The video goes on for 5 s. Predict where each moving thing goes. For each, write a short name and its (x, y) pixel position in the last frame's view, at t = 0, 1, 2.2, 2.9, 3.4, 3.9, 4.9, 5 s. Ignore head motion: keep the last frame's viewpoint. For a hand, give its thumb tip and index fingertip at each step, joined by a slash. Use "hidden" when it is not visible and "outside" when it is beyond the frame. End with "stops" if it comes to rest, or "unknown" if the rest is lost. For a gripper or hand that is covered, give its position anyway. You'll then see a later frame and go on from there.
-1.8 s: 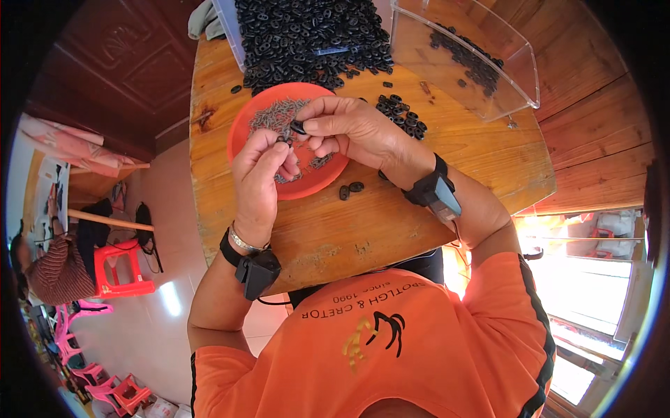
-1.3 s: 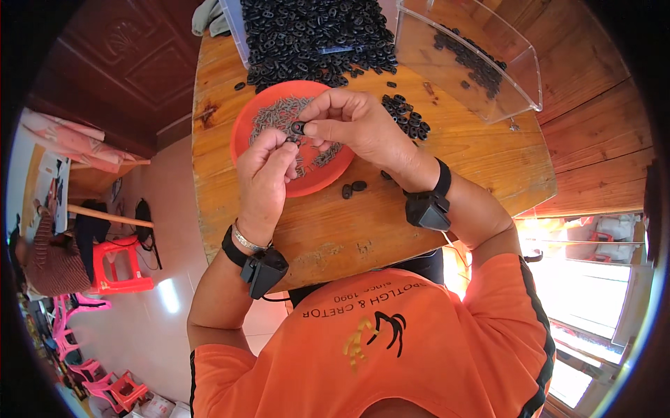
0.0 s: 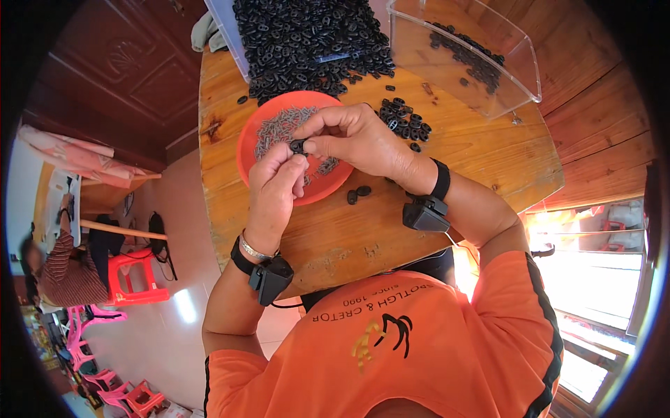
left hand: (300, 156)/(301, 171) (290, 154)/(296, 170) (287, 152)/(299, 165) (287, 150)/(303, 165) (285, 156)/(302, 167) (284, 155)/(301, 168) (295, 157)/(310, 159) (296, 158)/(311, 160)
right hand: (308, 149)/(295, 139) (301, 165)/(294, 145) (304, 168)/(293, 146) (304, 166)/(297, 148) (301, 169)/(299, 157) (302, 171)/(297, 160) (395, 68)/(388, 67) (393, 78)/(389, 77)

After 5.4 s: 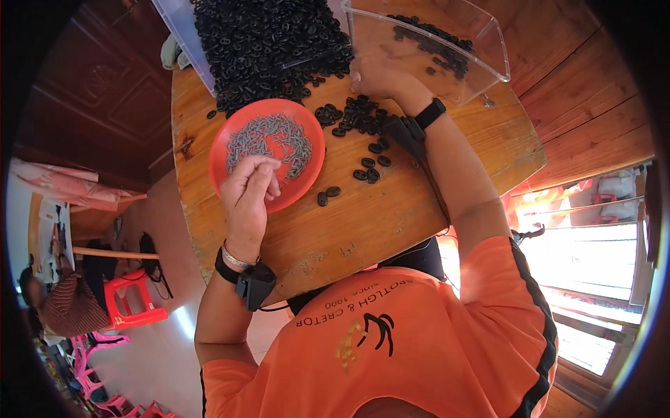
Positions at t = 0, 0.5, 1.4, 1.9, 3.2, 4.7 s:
left hand: (265, 166)/(279, 166) (268, 163)/(275, 159) (256, 157)/(266, 162) (250, 162)/(259, 166) (263, 163)/(269, 164) (252, 161)/(265, 158)
right hand: (358, 81)/(361, 79) (273, 115)/(268, 113) (266, 150)/(260, 150) (301, 159)/(299, 149) (269, 150)/(265, 152) (271, 150)/(265, 150)

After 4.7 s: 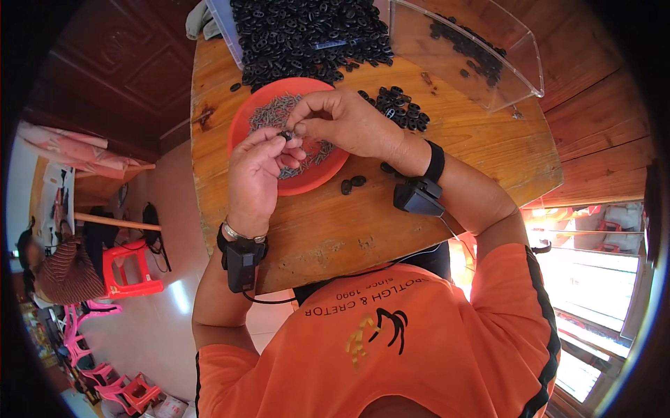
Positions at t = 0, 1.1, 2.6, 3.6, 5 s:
small black plastic insert: (286, 135) (275, 133) (288, 141) (289, 140) (297, 148)
left hand: (276, 139)/(291, 137) (264, 136)/(278, 132) (276, 144)/(291, 145) (291, 147)/(289, 150) (296, 154)/(294, 155)
right hand: (299, 130)/(291, 129) (299, 133)/(290, 126) (297, 134)/(305, 135) (305, 137)/(307, 136) (309, 143)/(312, 139)

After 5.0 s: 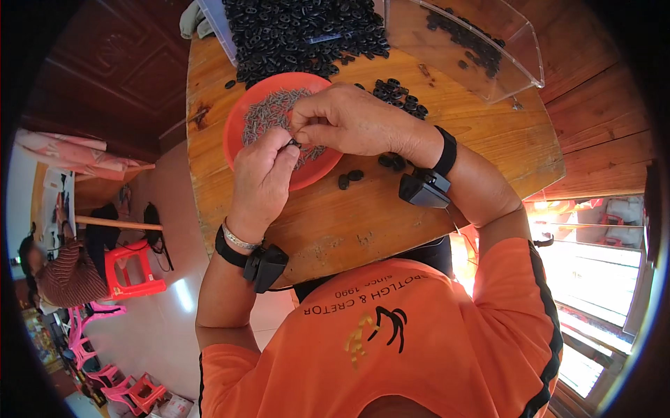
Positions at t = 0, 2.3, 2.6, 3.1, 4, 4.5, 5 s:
small black plastic insert: (293, 143) (275, 131) (282, 132) (282, 131) (279, 136) (276, 132) (274, 131)
black oval plastic cap: (355, 176) (355, 176) (355, 175) (363, 170) (289, 122) (289, 134) (287, 135)
left hand: (292, 149)/(290, 151) (277, 136)/(280, 141) (281, 136)/(283, 141) (280, 137)/(283, 143) (271, 140)/(286, 143) (267, 135)/(279, 140) (266, 134)/(276, 136)
right hand: (305, 138)/(309, 134) (346, 126)/(343, 118) (359, 178)/(347, 163) (373, 171)/(360, 164) (296, 116)/(282, 114) (298, 130)/(287, 125) (300, 135)/(286, 126)

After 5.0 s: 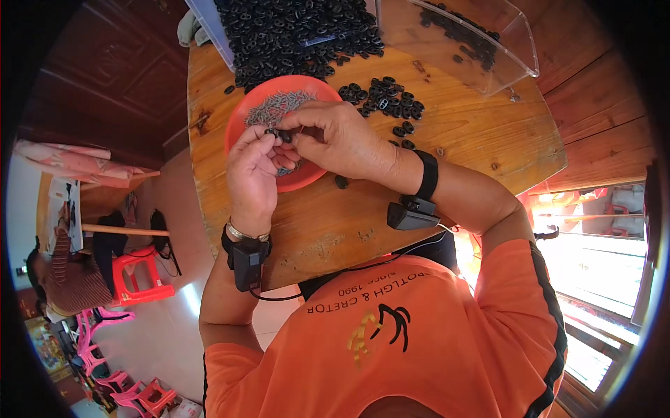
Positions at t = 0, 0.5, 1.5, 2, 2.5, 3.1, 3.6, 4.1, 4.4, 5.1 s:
small black plastic insert: (272, 133) (273, 132) (288, 140) (292, 142) (287, 143) hidden hidden hidden hidden hidden
black oval plastic cap: (285, 136) (279, 144) (293, 119) (290, 128) (288, 135) (286, 132) (289, 135) (286, 138) (283, 139) (280, 144)
left hand: (265, 136)/(274, 138) (266, 135)/(273, 137) (278, 142)/(289, 149) (283, 143)/(291, 151) (283, 143)/(288, 153) (283, 143)/(283, 157) (290, 150)/(278, 129) (289, 150)/(275, 132) (286, 150)/(274, 136) (279, 155)/(272, 149)
right hand: (298, 136)/(284, 128) (292, 142)/(292, 133) (302, 116)/(295, 112) (299, 127)/(290, 121) (297, 142)/(288, 130) (296, 142)/(281, 124) (301, 139)/(284, 125) (298, 142)/(281, 134) (295, 145)/(275, 131) (293, 153)/(271, 139)

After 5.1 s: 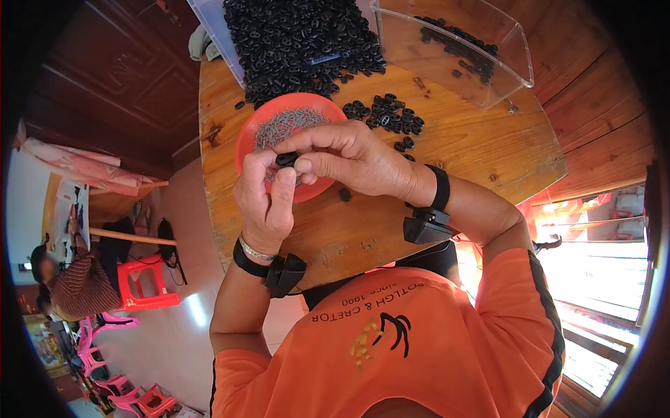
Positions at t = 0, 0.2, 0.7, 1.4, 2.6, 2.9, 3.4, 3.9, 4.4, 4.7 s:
left hand: (286, 168)/(280, 163) (288, 165)/(286, 159) (289, 168)/(285, 159) (287, 157)/(284, 147) (302, 157)/(300, 157) stops
right hand: (299, 167)/(279, 154) (300, 164)/(279, 152) (301, 164)/(281, 155) (299, 150)/(283, 142) (428, 142)/(424, 134) (426, 140)/(422, 136) (396, 109)/(392, 94) (390, 106)/(387, 101) (373, 128)/(370, 123) (365, 114)/(358, 107)

